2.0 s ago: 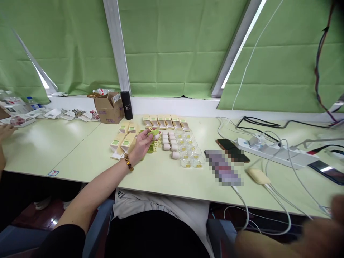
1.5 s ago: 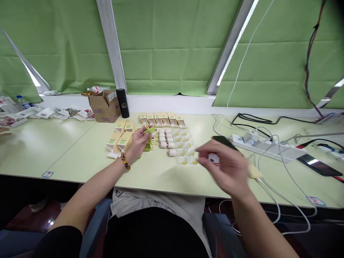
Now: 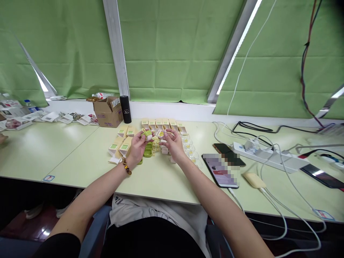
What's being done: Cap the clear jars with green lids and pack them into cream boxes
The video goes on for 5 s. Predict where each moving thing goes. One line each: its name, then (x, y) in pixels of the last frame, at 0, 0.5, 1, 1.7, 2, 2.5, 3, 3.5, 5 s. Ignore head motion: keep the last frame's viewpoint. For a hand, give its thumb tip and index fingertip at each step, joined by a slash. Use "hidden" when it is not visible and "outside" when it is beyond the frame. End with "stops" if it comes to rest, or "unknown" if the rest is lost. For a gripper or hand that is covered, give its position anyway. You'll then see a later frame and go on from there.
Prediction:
small clear jar: (160, 134) (160, 135) (162, 133) (169, 133) (165, 131) (161, 137) (157, 138) stops
right hand: (164, 132)/(167, 131) (161, 136)/(164, 132) (165, 134)/(168, 129) (172, 134)/(171, 133) (169, 132)/(172, 129) (158, 141)/(165, 130) (154, 142)/(161, 133) (154, 142)/(157, 135) (156, 142)/(158, 132)

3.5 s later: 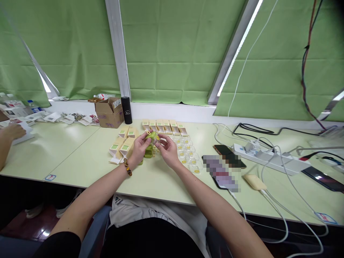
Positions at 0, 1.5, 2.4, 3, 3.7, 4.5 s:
green lid with yellow loop and white insert: (153, 135) (153, 135) (155, 136) (157, 137) (160, 135) (164, 152)
small clear jar: (156, 139) (156, 139) (156, 140) (159, 141) (160, 138) (164, 157)
left hand: (152, 138)/(153, 131) (152, 138)/(151, 133) (153, 138)/(153, 132) (155, 142)/(157, 133) (153, 139)/(152, 130) (162, 159)/(166, 148)
right hand: (155, 143)/(158, 136) (156, 142)/(158, 133) (160, 139)/(157, 138) (153, 147)/(162, 137) (165, 137)/(163, 137) (178, 130)/(173, 132)

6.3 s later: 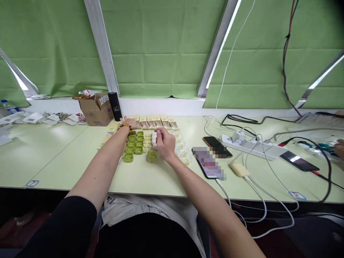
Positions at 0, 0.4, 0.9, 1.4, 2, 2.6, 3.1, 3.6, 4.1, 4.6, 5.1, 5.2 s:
cream box with green label: (136, 121) (136, 121) (146, 107) (160, 120) (152, 139) (151, 142) (152, 129) (149, 130) stops
left hand: (139, 127)/(135, 126) (144, 122)/(139, 120) (138, 126)/(140, 111) (149, 133)/(148, 121) (143, 136)/(146, 132) (142, 141)/(146, 133) (148, 140)/(141, 124) unknown
right hand: (158, 131)/(154, 133) (159, 130)/(155, 131) (153, 128)/(158, 122) (155, 129)/(158, 123) (157, 138)/(155, 133) (156, 145)/(154, 136) (158, 138)/(161, 127) (158, 138)/(153, 132) (156, 139)/(152, 132) (153, 140)/(153, 132) (155, 139)/(154, 132) (156, 138)/(155, 132)

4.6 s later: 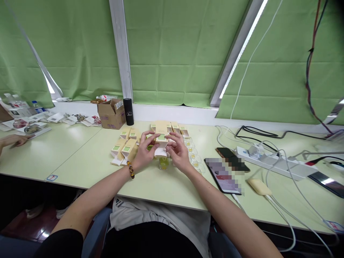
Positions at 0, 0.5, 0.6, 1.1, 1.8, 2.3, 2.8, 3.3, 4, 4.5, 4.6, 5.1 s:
green lid with yellow loop and white insert: (163, 161) (163, 161) (163, 161) (163, 161) (163, 161) (163, 161) (163, 161) (163, 161) (163, 161) (168, 153) (173, 146) (180, 138)
small clear jar: (163, 166) (163, 166) (163, 166) (163, 166) (163, 166) (163, 166) (163, 166) (163, 166) (163, 166) (167, 158) (170, 151) (176, 143)
cream box with green label: (161, 136) (162, 136) (163, 137) (163, 137) (161, 136) (161, 135) (160, 135) (160, 129) (152, 133) (156, 142) (158, 145) (163, 160)
left hand: (158, 144)/(160, 135) (159, 146)/(161, 136) (159, 148)/(161, 134) (163, 150)/(161, 134) (158, 143)/(157, 136) (159, 145)/(158, 136) (159, 144)/(158, 139) (158, 143)/(157, 131) (154, 139)/(149, 131) (156, 147)/(154, 137) (157, 151)/(156, 141) (159, 166)/(157, 154)
right hand: (166, 146)/(166, 138) (167, 145)/(166, 139) (168, 144)/(167, 138) (167, 144)/(167, 138) (163, 149)/(164, 139) (164, 146)/(164, 139) (166, 145)/(164, 140) (163, 152)/(160, 140) (165, 153)/(166, 152) (166, 159)/(166, 151) (169, 151)/(170, 145) (177, 141)/(178, 137)

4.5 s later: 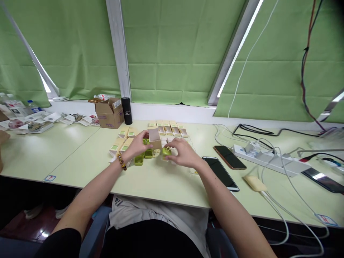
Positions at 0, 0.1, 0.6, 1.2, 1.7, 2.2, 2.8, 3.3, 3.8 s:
green lid with yellow loop and white insert: (167, 151) (171, 145) (178, 137) (179, 137) (167, 143) (166, 148) (160, 154) (161, 157) (161, 157)
small clear jar: (166, 156) (168, 150) (174, 141) (174, 141) (163, 147) (164, 152) hidden hidden hidden
cream box with green label: (155, 141) (157, 144) (161, 158) stops
left hand: (155, 146)/(153, 136) (155, 150)/(154, 140) (157, 164)/(155, 153) (160, 149)/(161, 151) (158, 151)/(162, 150) (153, 153)/(163, 144) stops
right hand: (165, 157)/(164, 150) (168, 150)/(168, 144) (175, 140)/(176, 135) (175, 140)/(175, 134) (165, 147)/(166, 139) (164, 152)/(164, 145) (162, 153)/(162, 153) (162, 153)/(163, 156) (166, 149)/(164, 149)

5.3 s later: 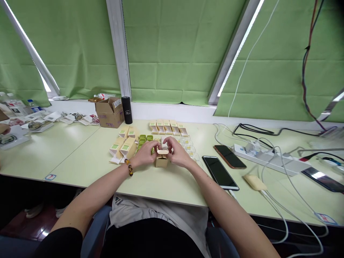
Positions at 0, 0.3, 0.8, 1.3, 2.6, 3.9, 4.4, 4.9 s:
cream box with green label: (162, 159) (162, 160) (162, 161) (162, 161) (163, 159) (156, 136) (143, 128) hidden
left hand: (156, 153)/(160, 151) (155, 153)/(160, 152) (158, 156)/(158, 157) (158, 157)/(158, 159) (157, 147)/(154, 153) (157, 142)/(161, 132) (144, 127)/(145, 122) (143, 132)/(144, 130)
right hand: (167, 154)/(164, 144) (170, 154)/(166, 151) (169, 158)/(166, 157) (168, 158)/(165, 159) (174, 157)/(167, 150) (177, 142)/(177, 137) (176, 142)/(176, 137) (174, 143)/(173, 138)

